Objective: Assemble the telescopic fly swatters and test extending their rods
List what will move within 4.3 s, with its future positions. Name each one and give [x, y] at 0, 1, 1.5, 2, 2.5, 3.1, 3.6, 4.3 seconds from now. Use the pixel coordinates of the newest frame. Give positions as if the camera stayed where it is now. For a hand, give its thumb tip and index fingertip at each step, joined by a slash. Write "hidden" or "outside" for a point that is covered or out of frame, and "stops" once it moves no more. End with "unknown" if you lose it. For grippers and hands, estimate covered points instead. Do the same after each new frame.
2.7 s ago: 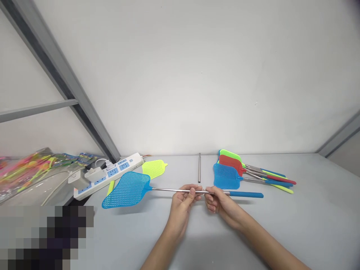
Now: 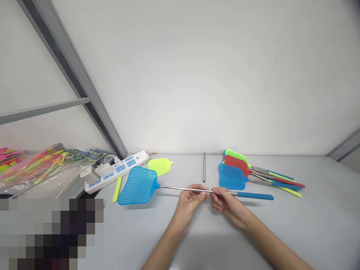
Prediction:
blue telescopic fly swatter: [184, 189] [182, 190] [183, 189] [185, 184] [189, 181] [190, 181] stops
left hand: [206, 194]/[206, 190] [206, 194]/[207, 190] [206, 195]/[206, 190] [200, 190]/[201, 184] [185, 181]/[185, 173] [171, 176]/[170, 171] [170, 176]/[170, 171] [171, 179]/[170, 177]
right hand: [214, 188]/[219, 202] [214, 189]/[220, 203] [213, 189]/[217, 202] [215, 186]/[218, 200] [217, 184]/[221, 197] stops

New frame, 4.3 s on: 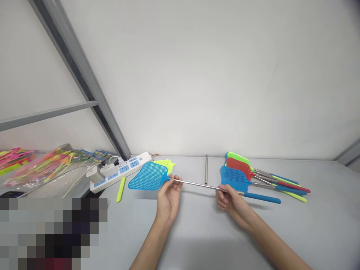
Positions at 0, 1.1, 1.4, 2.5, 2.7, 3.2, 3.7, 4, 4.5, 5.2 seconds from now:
blue telescopic fly swatter: [193, 184] [181, 194] [181, 193] [179, 186] [177, 185] [176, 183] [174, 181] [173, 181] stops
left hand: [173, 180]/[172, 178] [211, 200]/[211, 198] [209, 198]/[209, 199] [199, 187]/[204, 189] [196, 186]/[201, 188] [191, 184]/[196, 185] [186, 181]/[191, 183] [182, 180]/[186, 182] [178, 179]/[182, 180] [175, 179]/[179, 181]
right hand: [220, 185]/[224, 199] [213, 192]/[217, 210] [212, 193]/[216, 211] [217, 189]/[226, 200] [219, 188]/[227, 198] [220, 187]/[229, 196] [221, 187]/[229, 196] [221, 185]/[229, 195] [223, 184]/[231, 193] [223, 184]/[231, 199]

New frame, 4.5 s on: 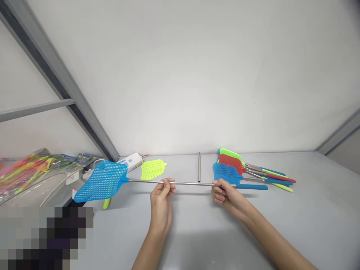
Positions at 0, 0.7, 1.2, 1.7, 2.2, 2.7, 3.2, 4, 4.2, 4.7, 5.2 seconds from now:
blue telescopic fly swatter: [162, 182] [161, 183] [156, 187] [154, 188] [150, 194] [152, 194] [153, 193] [153, 189] [152, 188] [150, 189] [150, 187]
left hand: [169, 180]/[173, 181] [165, 181]/[170, 183] [185, 187]/[189, 185] [185, 186]/[193, 187] [190, 187]/[197, 197] [194, 190]/[202, 194] [193, 189]/[202, 195] [190, 186]/[200, 193] [190, 185]/[199, 193] [187, 184]/[196, 193] [184, 183]/[194, 192]
right hand: [215, 182]/[223, 190] [215, 182]/[224, 197] [212, 184]/[220, 200] [211, 184]/[217, 200] [209, 188]/[213, 206] [207, 188]/[211, 208] [208, 187]/[211, 207] [207, 188]/[218, 202] [208, 187]/[219, 201] [209, 186]/[221, 199] [210, 185]/[222, 198]

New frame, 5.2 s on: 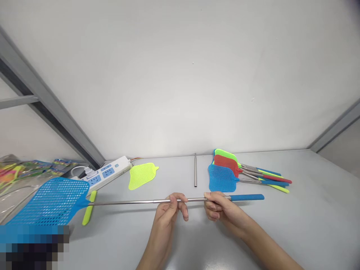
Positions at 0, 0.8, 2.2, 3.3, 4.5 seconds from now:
blue telescopic fly swatter: [135, 202] [133, 199] [130, 196] [138, 194] [137, 191]
left hand: [177, 194]/[188, 204] [168, 193]/[179, 204] [148, 190]/[162, 196] [141, 193]/[155, 181] [157, 192]/[167, 180]
right hand: [206, 195]/[220, 208] [208, 193]/[222, 206] [213, 189]/[227, 201] [214, 187]/[222, 204] [206, 193]/[206, 212]

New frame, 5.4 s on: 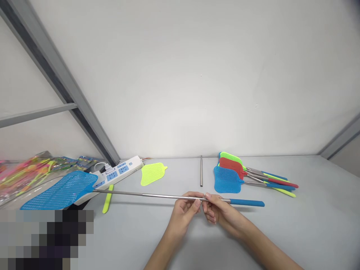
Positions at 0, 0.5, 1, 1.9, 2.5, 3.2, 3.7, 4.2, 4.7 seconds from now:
blue telescopic fly swatter: [144, 195] [142, 197] [128, 196] [134, 189] [136, 188] [137, 185] [138, 186] [143, 187] [137, 184]
left hand: [201, 201]/[205, 198] [201, 202]/[205, 198] [197, 199]/[200, 199] [191, 195]/[193, 193] [186, 191]/[189, 190] [177, 187]/[180, 185] [178, 188]/[180, 186] [181, 187]/[183, 186] [190, 188]/[194, 184]
right hand: [208, 193]/[207, 211] [208, 194]/[207, 213] [206, 195]/[208, 210] [211, 192]/[220, 206] [212, 192]/[222, 206] [214, 190]/[224, 204] [214, 189]/[224, 203] [215, 188]/[224, 205] [209, 191]/[213, 211]

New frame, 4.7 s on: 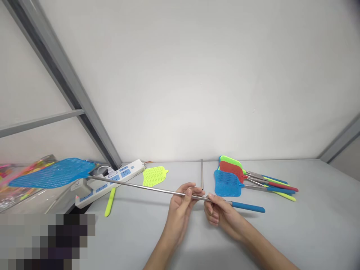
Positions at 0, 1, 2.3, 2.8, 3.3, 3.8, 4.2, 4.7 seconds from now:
blue telescopic fly swatter: [139, 187] [131, 189] [128, 190] [127, 192] [131, 190] [131, 197] [134, 195] [135, 196]
left hand: [190, 190]/[194, 187] [177, 178]/[186, 193] [157, 178]/[165, 190] [152, 177]/[159, 190] [166, 176]/[169, 185] [191, 184]/[195, 199] [189, 181]/[193, 201] [182, 180]/[188, 200]
right hand: [209, 193]/[212, 213] [210, 198]/[219, 212] [214, 194]/[227, 207] [217, 192]/[231, 203] [219, 189]/[232, 204] [212, 197]/[219, 213] [214, 196]/[218, 215] [217, 197]/[232, 212]

